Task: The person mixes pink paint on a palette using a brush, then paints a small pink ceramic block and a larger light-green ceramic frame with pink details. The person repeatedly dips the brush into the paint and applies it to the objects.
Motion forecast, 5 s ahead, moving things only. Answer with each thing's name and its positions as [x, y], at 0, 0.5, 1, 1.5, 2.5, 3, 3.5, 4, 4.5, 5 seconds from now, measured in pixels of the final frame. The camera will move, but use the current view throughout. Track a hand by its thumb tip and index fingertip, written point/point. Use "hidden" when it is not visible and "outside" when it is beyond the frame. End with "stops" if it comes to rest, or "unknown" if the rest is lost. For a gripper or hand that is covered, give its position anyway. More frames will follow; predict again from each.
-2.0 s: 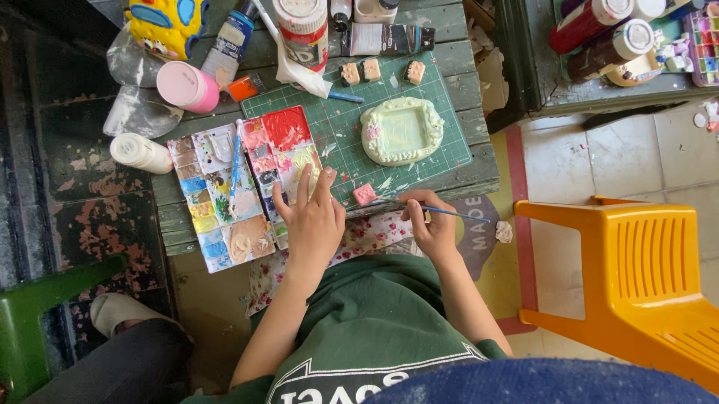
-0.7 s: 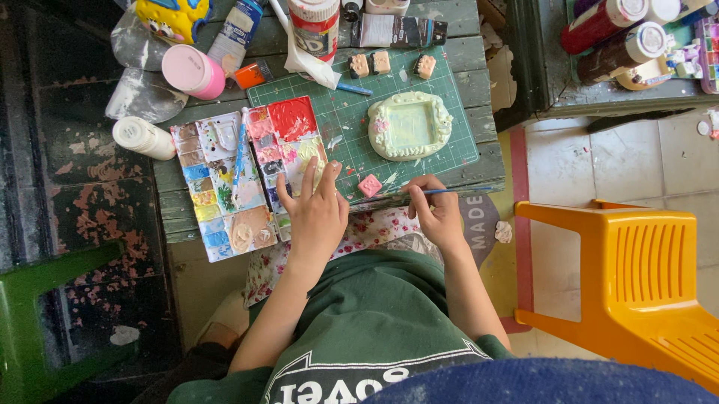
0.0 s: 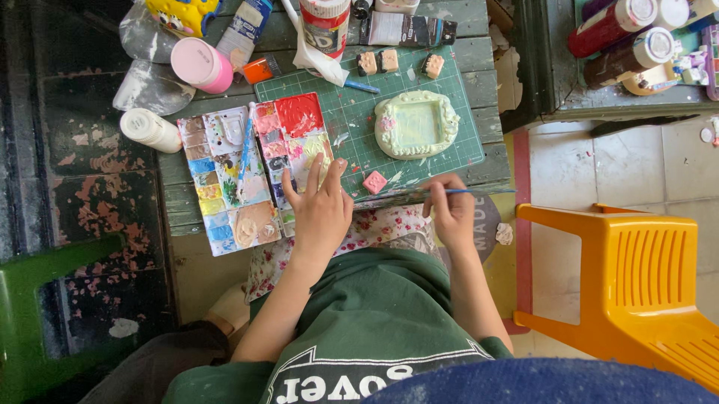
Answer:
thin blue-handled paintbrush: [425, 193] [445, 204] [445, 194] [430, 201] [458, 145] [453, 154] [472, 154] [490, 166] [463, 175] [482, 167]
left hand: [342, 191]/[337, 161] [341, 190]/[339, 159] [316, 191]/[311, 163] [336, 199]/[332, 176] [365, 188]/[365, 166] [361, 199]/[365, 171] [362, 201]/[367, 174] [362, 203]/[366, 174] [368, 195]/[366, 169] [367, 193]/[366, 165]
right hand: [436, 184]/[427, 188] [431, 195]/[425, 195] [430, 185]/[426, 182] [413, 192]/[411, 187] [433, 139]/[432, 146] [426, 155]/[425, 155] [448, 149]/[443, 153] [464, 157]/[460, 156] [434, 172]/[437, 167] [452, 164]/[454, 157]

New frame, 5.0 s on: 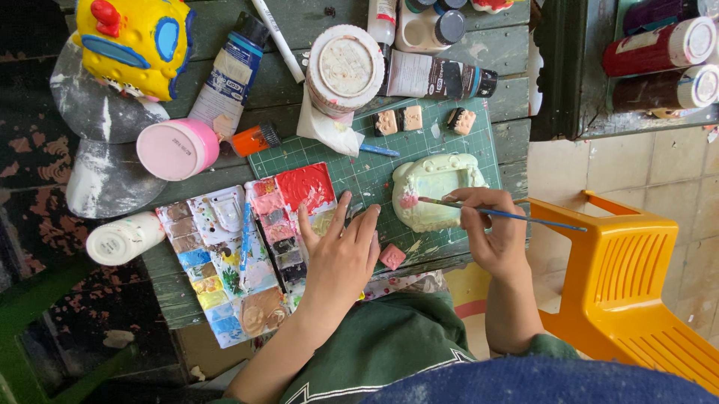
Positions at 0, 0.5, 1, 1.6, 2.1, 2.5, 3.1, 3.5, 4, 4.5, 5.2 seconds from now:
thin blue-handled paintbrush: [499, 213] [500, 212] [491, 225] [492, 216] [484, 223] [482, 218] [493, 177] [478, 182] [482, 182] [486, 179] [470, 184]
right hand: [465, 204]/[469, 199] [468, 204]/[475, 200] [464, 214]/[467, 212] [463, 200]/[461, 203] [457, 206]/[451, 210] [452, 203]/[449, 208] [460, 171]/[455, 179] [439, 179]/[440, 187] [445, 178]/[442, 185] [450, 170]/[446, 179] [426, 183]/[432, 184]

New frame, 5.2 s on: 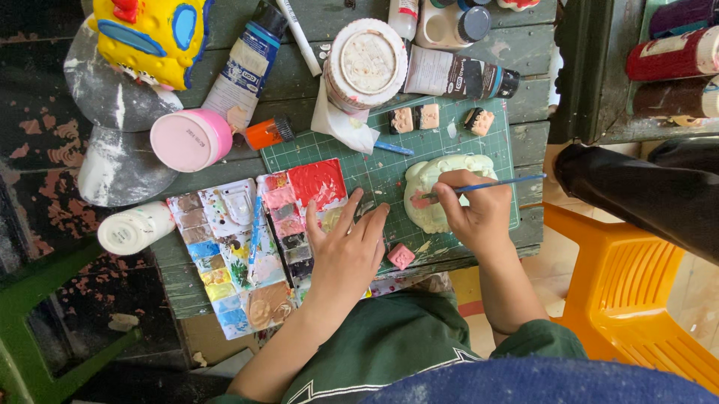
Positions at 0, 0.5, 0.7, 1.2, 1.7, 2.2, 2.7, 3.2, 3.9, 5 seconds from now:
thin blue-handled paintbrush: [482, 185] [471, 190] [473, 195] [512, 201] [513, 218] [495, 260] [401, 226] [370, 193] [472, 192] [494, 236]
left hand: [378, 235]/[382, 206] [381, 235]/[384, 205] [381, 234]/[384, 206] [378, 233]/[383, 205] [374, 233]/[380, 206] [360, 237]/[367, 210] [191, 289]/[180, 279] [208, 274]/[195, 263] [336, 250]/[333, 237] [377, 236]/[378, 211]
right hand: [437, 182]/[443, 183] [432, 185]/[440, 185] [431, 187]/[440, 187] [470, 185]/[470, 190] [475, 198]/[477, 202] [471, 245]/[476, 237] [378, 215]/[382, 213] [354, 190]/[352, 182] [453, 183]/[456, 180] [470, 217]/[465, 215]

